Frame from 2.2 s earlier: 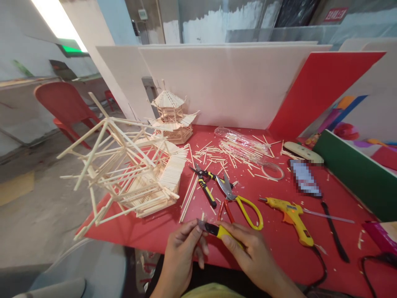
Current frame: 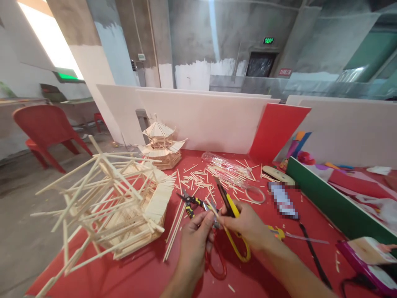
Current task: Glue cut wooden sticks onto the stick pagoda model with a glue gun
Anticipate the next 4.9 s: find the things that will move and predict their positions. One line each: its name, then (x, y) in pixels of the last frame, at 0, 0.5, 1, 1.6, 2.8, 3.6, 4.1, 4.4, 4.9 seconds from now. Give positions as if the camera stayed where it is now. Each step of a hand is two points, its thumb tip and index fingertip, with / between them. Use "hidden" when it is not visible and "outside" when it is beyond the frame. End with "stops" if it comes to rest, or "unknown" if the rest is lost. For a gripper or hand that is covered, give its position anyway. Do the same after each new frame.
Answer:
yellow utility knife: (230, 204) (201, 276) (191, 260) (193, 262) (228, 194) (236, 199) stops
yellow hot glue gun: (276, 233) (276, 233) (276, 233) (276, 233) (276, 233) (212, 231) (128, 229) (120, 232) (122, 228)
short wooden stick: (213, 212) (168, 279) (146, 263) (148, 259) (152, 259) (135, 269) (133, 265) (128, 265) (130, 262)
left hand: (214, 213)/(215, 219) (168, 270)/(175, 270) (142, 249)/(152, 252) (145, 241)/(153, 250) (152, 251)/(153, 248) (133, 258)/(144, 262) (132, 249)/(141, 261) (127, 248)/(135, 265) (129, 247)/(138, 258)
right hand: (217, 214)/(222, 213) outside (161, 286)/(177, 284) (163, 286)/(180, 285) (228, 198)/(230, 193) unknown

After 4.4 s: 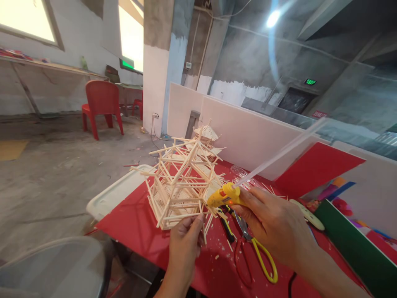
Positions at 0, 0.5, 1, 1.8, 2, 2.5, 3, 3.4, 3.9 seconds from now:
yellow hot glue gun: (226, 195) (221, 194) (221, 193) (224, 194) (223, 192) (226, 193) (225, 192) (292, 207) (294, 245)
short wooden stick: (203, 226) (201, 225) (201, 224) (201, 224) (201, 224) (201, 224) (201, 224) (208, 228) (212, 227)
left hand: (206, 213)/(204, 229) (204, 213)/(204, 226) (204, 212)/(205, 224) (205, 212)/(205, 226) (204, 213)/(205, 227) (205, 213)/(204, 228) (204, 213)/(205, 227) (210, 215)/(209, 226) (218, 218)/(212, 220)
right hand: (238, 206)/(235, 193) (237, 204)/(235, 192) (237, 203)/(235, 190) (239, 204)/(237, 190) (238, 202)/(235, 189) (239, 203)/(237, 190) (239, 202)/(237, 189) (295, 219)/(291, 215) (283, 243)/(286, 241)

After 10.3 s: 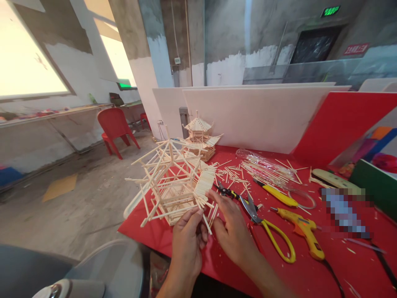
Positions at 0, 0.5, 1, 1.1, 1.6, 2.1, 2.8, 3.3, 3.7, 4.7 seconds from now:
short wooden stick: (205, 219) (205, 219) (206, 219) (206, 219) (202, 221) (208, 232) (203, 219) stops
left hand: (205, 209)/(202, 211) (206, 209)/(202, 211) (206, 209)/(202, 211) (206, 209)/(203, 211) (205, 211)/(201, 212) (210, 223)/(208, 223) (205, 210)/(203, 211) stops
right hand: (221, 218)/(210, 192) (222, 218)/(209, 192) (221, 219)/(210, 191) (221, 219)/(210, 191) (221, 219)/(210, 192) (241, 223)/(232, 197) (221, 214)/(209, 187) stops

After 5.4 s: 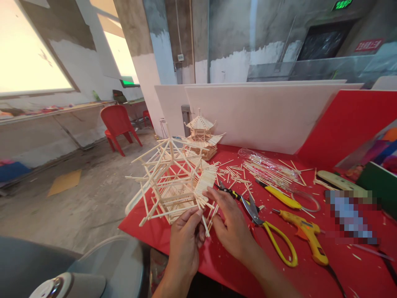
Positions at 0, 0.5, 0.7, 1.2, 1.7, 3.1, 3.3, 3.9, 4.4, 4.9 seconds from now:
yellow utility knife: (281, 196) (281, 196) (281, 196) (281, 196) (281, 196) (271, 187) (272, 187) (259, 232) (260, 237) (256, 236)
short wooden stick: (204, 221) (202, 228) (217, 244) (246, 258) (246, 231) (229, 218) (228, 218) (238, 217) stops
left hand: (204, 209)/(203, 211) (205, 219)/(205, 218) (220, 235)/(220, 232) (249, 249)/(244, 245) (253, 226)/(249, 237) (233, 207)/(233, 220) (231, 206)/(231, 219) (241, 211)/(236, 225) (246, 220)/(239, 224) unknown
right hand: (220, 215)/(207, 188) (230, 212)/(222, 191) (227, 220)/(220, 217) (246, 236)/(239, 231) (250, 225)/(243, 223) (266, 188)/(267, 184) (268, 186)/(270, 181) (263, 242)/(254, 220) stops

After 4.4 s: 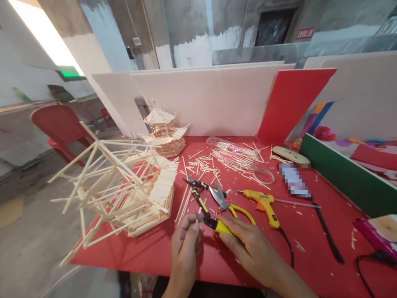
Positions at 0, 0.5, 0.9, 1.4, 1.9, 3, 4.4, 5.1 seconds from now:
yellow utility knife: (221, 228) (219, 228) (219, 229) (216, 228) (217, 228) (217, 230) (216, 223) (211, 240)
short wooden stick: (198, 219) (198, 218) (197, 218) (196, 217) (196, 217) (196, 219) (198, 225) (198, 241)
right hand: (223, 236)/(214, 218) (222, 236)/(213, 217) (220, 236)/(211, 220) (218, 236)/(211, 218) (219, 236)/(211, 217) (218, 234)/(209, 229) (208, 225)/(210, 233) (206, 242)/(204, 248)

